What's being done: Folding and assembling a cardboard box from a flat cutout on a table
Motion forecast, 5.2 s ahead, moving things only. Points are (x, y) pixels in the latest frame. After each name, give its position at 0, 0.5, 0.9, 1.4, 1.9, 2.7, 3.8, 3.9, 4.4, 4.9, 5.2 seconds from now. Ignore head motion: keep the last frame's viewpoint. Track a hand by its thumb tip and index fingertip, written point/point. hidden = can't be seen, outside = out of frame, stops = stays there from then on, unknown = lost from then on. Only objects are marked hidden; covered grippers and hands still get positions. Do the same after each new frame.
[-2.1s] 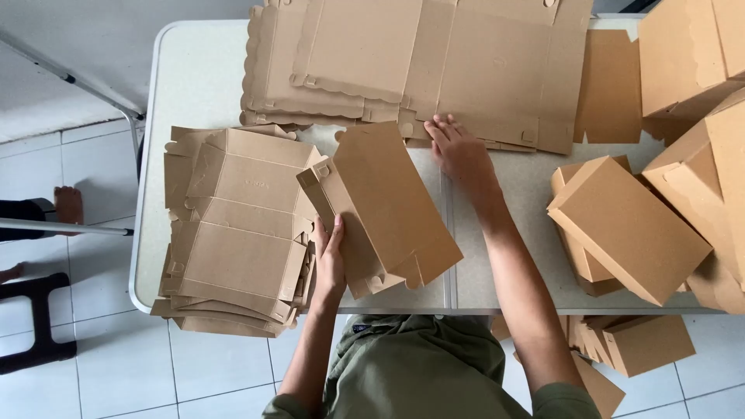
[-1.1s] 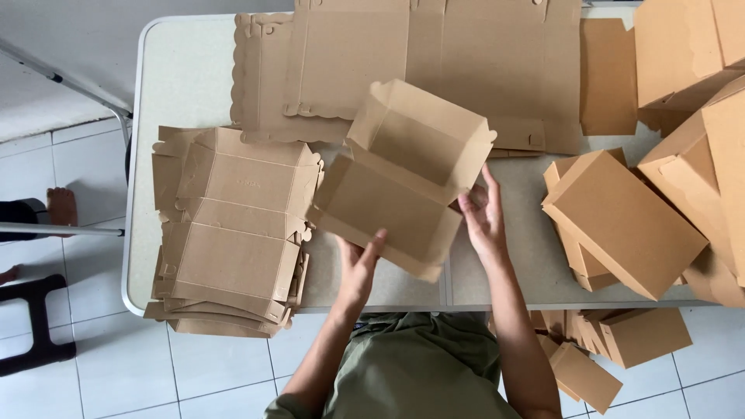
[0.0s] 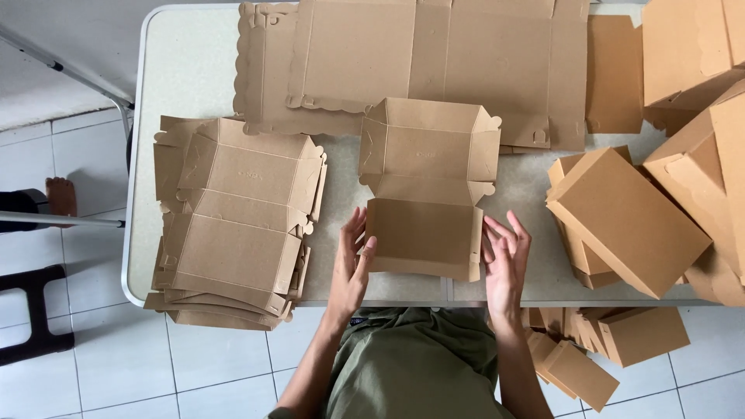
brown cardboard box cutout: (426, 190) (426, 196) (424, 196) (418, 191) (419, 190) (415, 183) (421, 200) (424, 208) (423, 221) stops
left hand: (374, 240)/(360, 209) (369, 251)/(386, 219) (389, 245)/(365, 198) (389, 232)/(348, 184) (392, 229)/(385, 196) (383, 183)/(342, 150) (394, 192)/(397, 170) (396, 191)/(399, 182) (392, 193)/(393, 190) (396, 181)/(371, 144) (378, 156)/(385, 144)
right hand: (503, 240)/(514, 212) (456, 248)/(467, 214) (455, 249)/(488, 195) (451, 250)/(455, 203) (450, 245)/(453, 205) (463, 200)/(489, 161) (451, 188)/(458, 173) (454, 194)/(459, 180) (449, 190)/(454, 174) (468, 180)/(491, 145) (478, 162)/(465, 148)

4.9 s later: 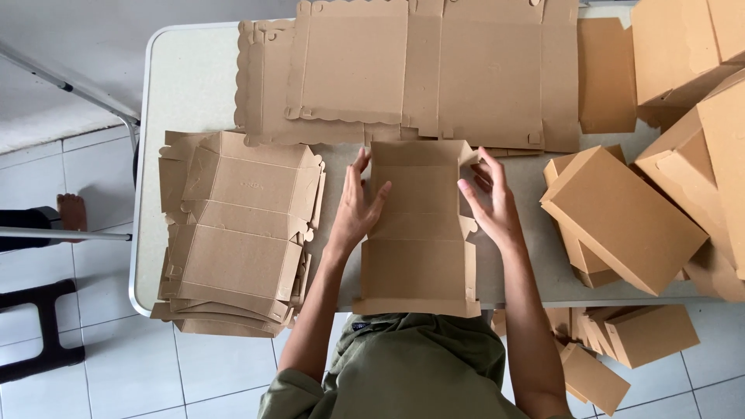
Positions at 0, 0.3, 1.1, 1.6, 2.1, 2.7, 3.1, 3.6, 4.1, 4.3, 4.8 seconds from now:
brown cardboard box cutout: (416, 227) (419, 226) (421, 246) (429, 237) (424, 205) (441, 153) (423, 148) (414, 148) (414, 159) (413, 157) (412, 174)
left hand: (391, 186)/(366, 151) (372, 162)/(380, 150) (388, 169)/(382, 171) (395, 177)/(398, 165) (342, 164)/(357, 166) (395, 179)/(399, 171) (371, 165)/(355, 141) (388, 226)/(386, 216) (390, 221)/(397, 207) (391, 217)/(400, 192) (393, 262)/(389, 220)
right hand: (462, 183)/(483, 149) (471, 166)/(458, 153) (466, 168)/(473, 165) (490, 155)/(480, 148) (462, 187)/(458, 163) (493, 163)/(498, 174) (476, 167)/(491, 140) (437, 240)/(436, 209) (450, 220)/(454, 200) (453, 224)/(434, 194) (444, 249)/(442, 216)

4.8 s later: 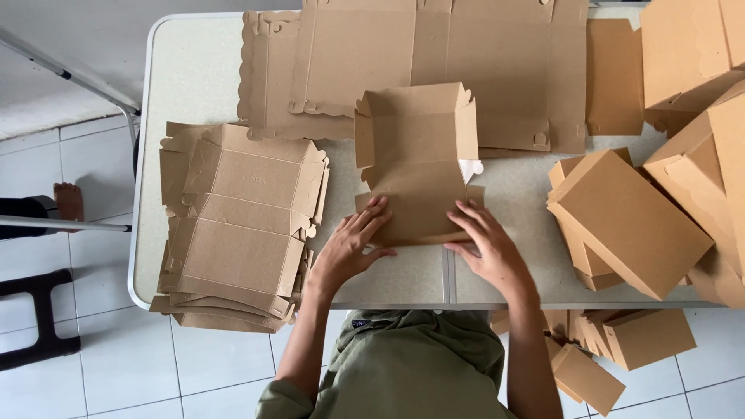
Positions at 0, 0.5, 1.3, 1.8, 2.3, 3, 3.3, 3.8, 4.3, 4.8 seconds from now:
brown cardboard box cutout: (417, 171) (417, 215) (421, 215) (422, 215) (422, 214) (423, 205) (415, 212) (421, 234) (392, 198) (423, 179)
left hand: (396, 260)/(392, 217) (391, 262)/(386, 250) (373, 270)/(336, 206) (381, 261)/(361, 229) (379, 240)/(363, 217) (413, 242)/(406, 210) (411, 251)/(398, 232) (390, 238)/(374, 219) (372, 219)/(356, 199) (383, 232)/(370, 202)
right hand: (447, 247)/(446, 214) (495, 251)/(520, 227) (472, 229)/(520, 189) (462, 238)/(499, 201) (462, 234)/(499, 205) (439, 238)/(443, 207) (451, 229)/(456, 205) (437, 248)/(450, 207) (428, 287)/(460, 219) (508, 194)/(503, 192)

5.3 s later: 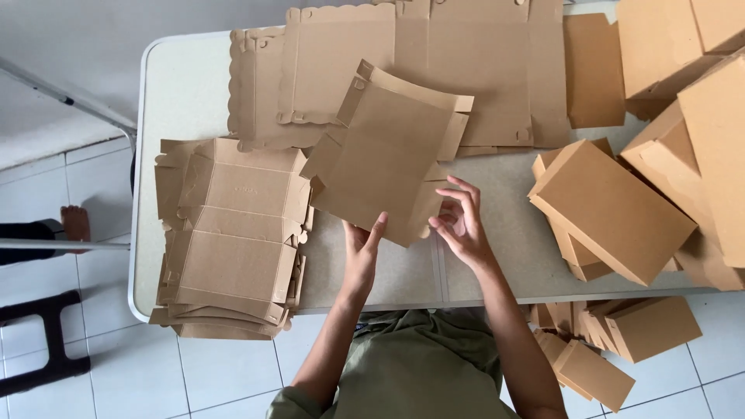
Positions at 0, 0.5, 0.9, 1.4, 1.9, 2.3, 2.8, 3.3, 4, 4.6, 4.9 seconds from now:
brown cardboard box cutout: (388, 155) (397, 142) (395, 141) (400, 141) (399, 128) (393, 128) (396, 123) (395, 124) (396, 124) (389, 120) (386, 118)
left hand: (383, 216)/(356, 190) (418, 247)/(408, 229) (409, 211)/(402, 210) (430, 191)/(417, 193) (416, 167)/(413, 167) (416, 165)/(416, 167) (420, 165)/(419, 165) (419, 167)/(418, 167) (416, 169)/(417, 168) (406, 161)/(406, 160) (407, 162)/(405, 164)
right hand: (430, 219)/(439, 190) (451, 202)/(469, 177) (449, 202)/(465, 177) (431, 214)/(423, 202) (415, 183)/(428, 172) (422, 171)/(440, 163) (423, 173)/(443, 158) (418, 176)/(440, 160) (420, 174)/(440, 159) (437, 187)/(430, 184) (424, 177)/(428, 184)

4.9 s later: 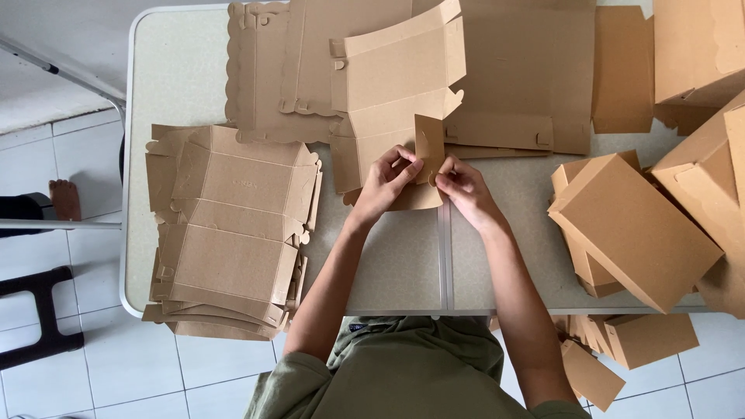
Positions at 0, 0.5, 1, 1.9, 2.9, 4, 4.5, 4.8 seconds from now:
brown cardboard box cutout: (398, 114) (384, 118) (387, 124) (401, 119) (385, 120) (437, 163) (404, 190) (413, 210)
left hand: (419, 164)/(416, 165) (433, 175)/(428, 174) (433, 178)/(431, 177) (436, 183)/(433, 182) (443, 183)/(428, 153) (487, 107)/(489, 120) (364, 123)/(351, 126) (365, 140)/(362, 130)
right hand: (436, 181)/(440, 188) (458, 160)/(459, 170) (443, 175)/(449, 171) (443, 184)/(453, 181) (447, 165)/(451, 157) (492, 178)/(452, 160) (485, 169)/(460, 147) (497, 147)/(478, 127)

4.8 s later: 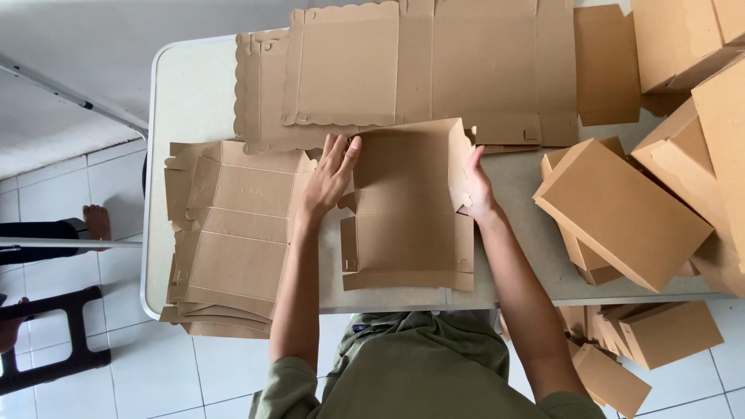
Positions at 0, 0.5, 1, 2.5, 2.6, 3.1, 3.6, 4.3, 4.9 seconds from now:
brown cardboard box cutout: (407, 206) (416, 212) (410, 214) (415, 223) (413, 223) (409, 223) stops
left hand: (357, 142)/(357, 135) (365, 152)/(368, 142) (365, 140)/(371, 131) (442, 177)/(434, 166) (440, 174)/(432, 170) (430, 163)/(432, 164) (431, 164)/(435, 168) (433, 168)/(436, 171) (443, 171)/(441, 174)
right hand: (482, 142)/(465, 125) (483, 150)/(482, 144) (466, 142)/(479, 137) (446, 152)/(446, 141) (442, 152)/(440, 140) (438, 164)/(442, 141) (439, 176)/(442, 142) (441, 175)/(445, 140) (441, 149)/(451, 129)

